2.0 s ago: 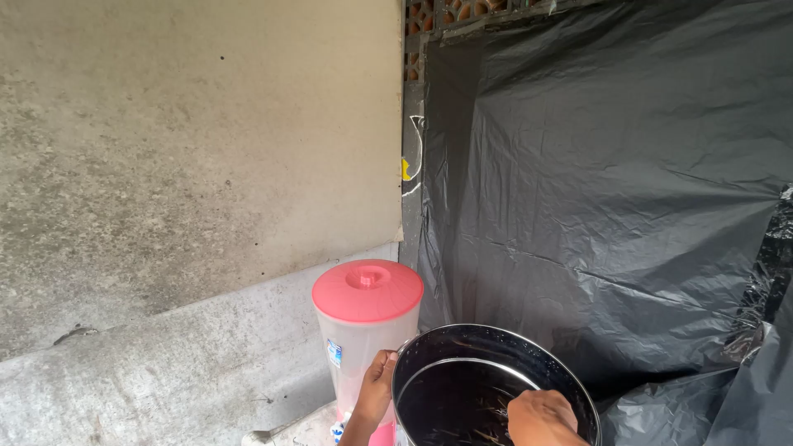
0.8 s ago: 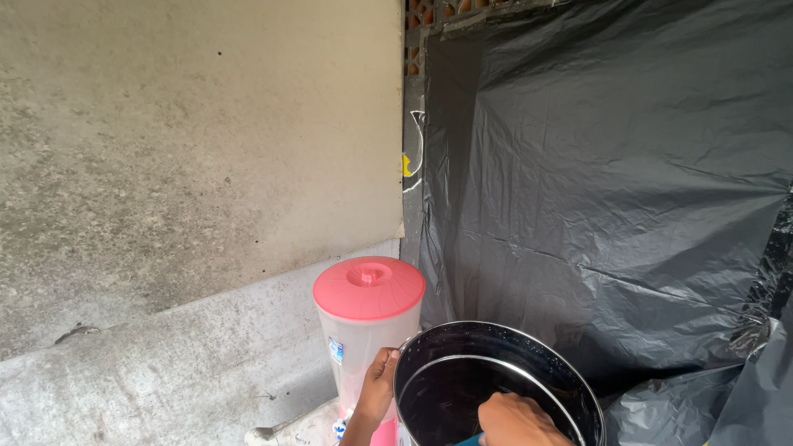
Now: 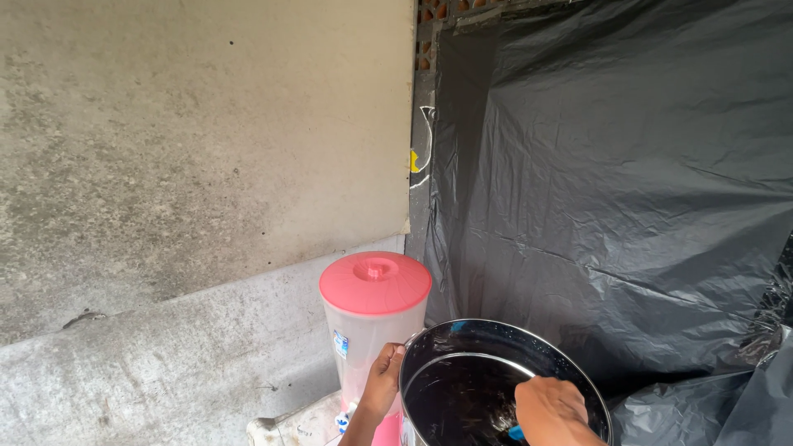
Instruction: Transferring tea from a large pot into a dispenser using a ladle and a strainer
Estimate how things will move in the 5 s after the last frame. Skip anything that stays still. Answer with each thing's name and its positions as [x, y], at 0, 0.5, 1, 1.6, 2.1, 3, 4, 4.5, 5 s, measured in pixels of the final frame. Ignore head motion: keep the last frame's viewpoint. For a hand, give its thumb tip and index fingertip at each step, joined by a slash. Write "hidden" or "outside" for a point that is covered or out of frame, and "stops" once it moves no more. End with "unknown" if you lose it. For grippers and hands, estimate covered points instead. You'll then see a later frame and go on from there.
blue-handled ladle: [514, 432] hidden hidden [480, 430] [504, 421] hidden [478, 425] [506, 421] hidden
right hand: [543, 428]/[538, 426] [529, 438]/[534, 441] [516, 427]/[509, 435] [495, 432]/[521, 431] [540, 410]/[534, 418] [524, 434]/[533, 445] [518, 423]/[522, 431] [544, 415]/[537, 422] [534, 423]/[540, 435]

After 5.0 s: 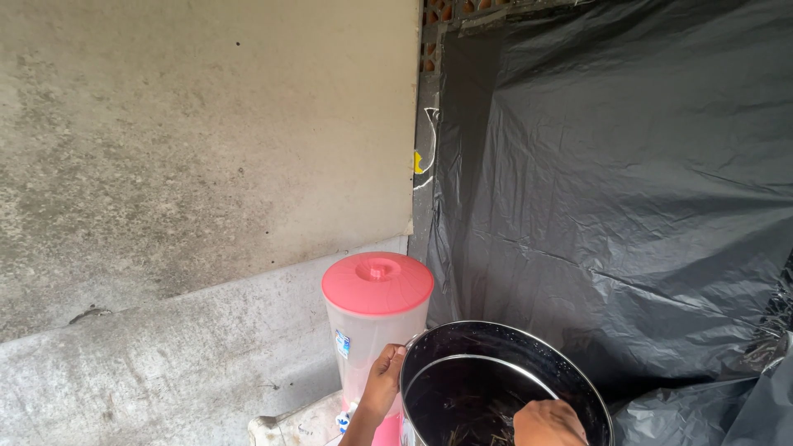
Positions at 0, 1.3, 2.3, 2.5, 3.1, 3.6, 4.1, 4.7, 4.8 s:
blue-handled ladle: hidden [486, 441] hidden hidden hidden [487, 428] [517, 435] hidden hidden
right hand: [537, 428]/[543, 440] [507, 436]/[526, 433] [541, 444]/outside outside [515, 445]/outside [524, 423]/[518, 425] [552, 432]/[547, 434] [538, 432]/[542, 439] [525, 445]/outside

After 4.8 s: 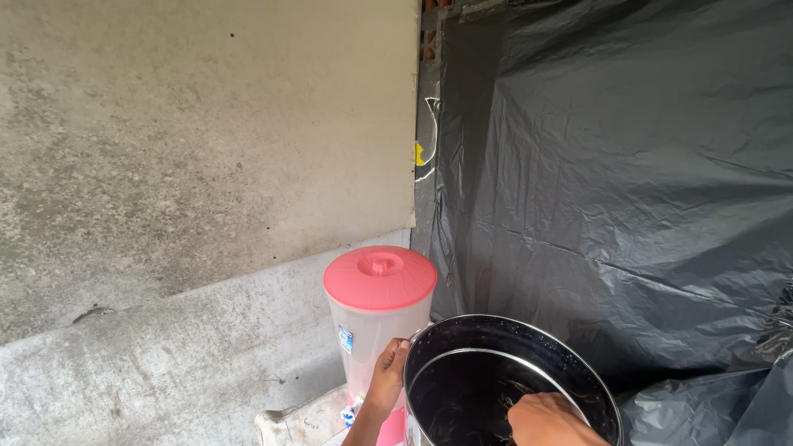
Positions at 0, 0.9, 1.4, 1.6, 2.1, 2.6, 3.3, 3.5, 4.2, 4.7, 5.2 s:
blue-handled ladle: hidden [487, 431] [510, 413] [523, 430] hidden hidden [505, 421] [518, 423] [502, 433] [487, 441] [490, 418]
right hand: [525, 437]/[536, 439] [519, 434]/[528, 432] [562, 408]/[547, 423] [559, 412]/[545, 418] [546, 438]/[549, 438] [526, 435]/[534, 433] [547, 411]/[532, 417] [560, 410]/[548, 424] [545, 431]/[544, 443] [523, 441]/[523, 431] [555, 413]/[541, 424]

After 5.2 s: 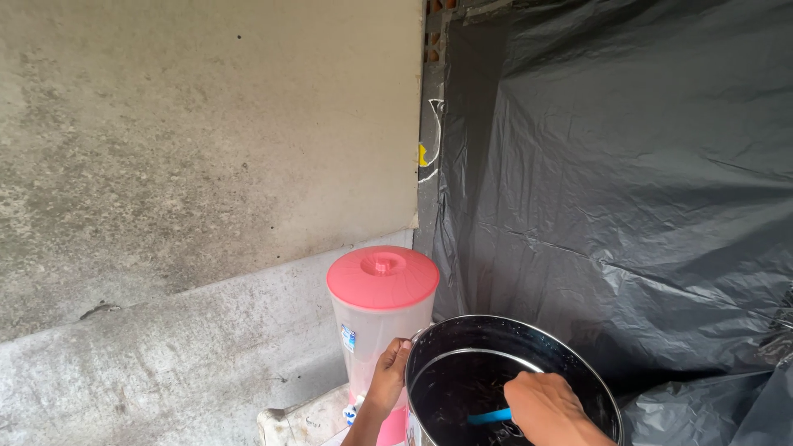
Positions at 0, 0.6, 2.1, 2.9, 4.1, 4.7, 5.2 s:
blue-handled ladle: [491, 416] [529, 438] [490, 423] [533, 439] [485, 444] [507, 417] outside
right hand: [556, 412]/[542, 423] [557, 411]/[554, 429] [524, 423]/[529, 433] [567, 423]/[559, 422] [514, 443]/outside [560, 417]/[547, 427] [563, 426]/[555, 434]

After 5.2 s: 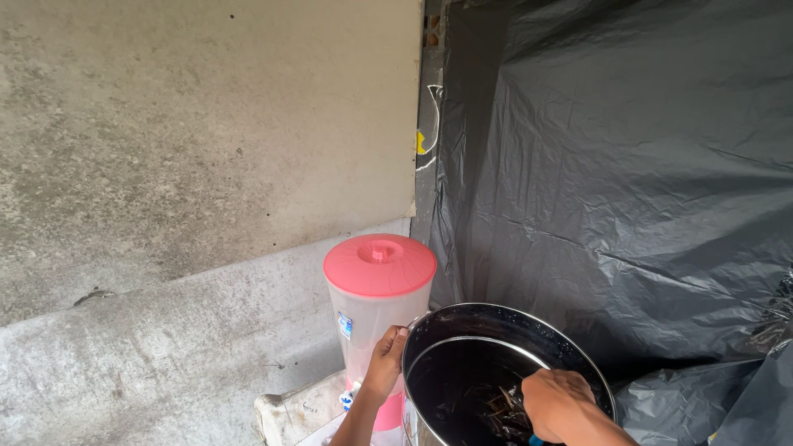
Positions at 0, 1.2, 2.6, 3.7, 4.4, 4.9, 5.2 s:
blue-handled ladle: [535, 440] [472, 432] hidden [489, 408] [537, 405] hidden hidden
right hand: [559, 414]/[551, 421] [504, 430]/[506, 429] [544, 432]/[543, 416] [518, 409]/[536, 401] [562, 393]/[557, 405] unknown

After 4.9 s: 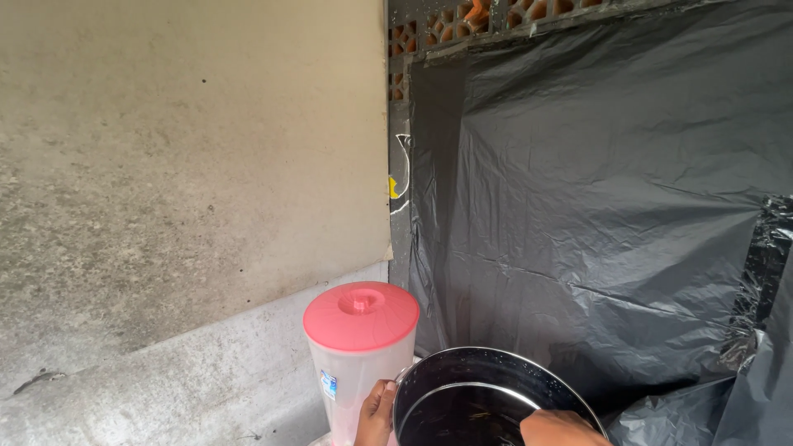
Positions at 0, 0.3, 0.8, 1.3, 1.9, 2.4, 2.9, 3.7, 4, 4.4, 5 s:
blue-handled ladle: hidden hidden hidden [502, 439] outside outside outside outside outside outside outside

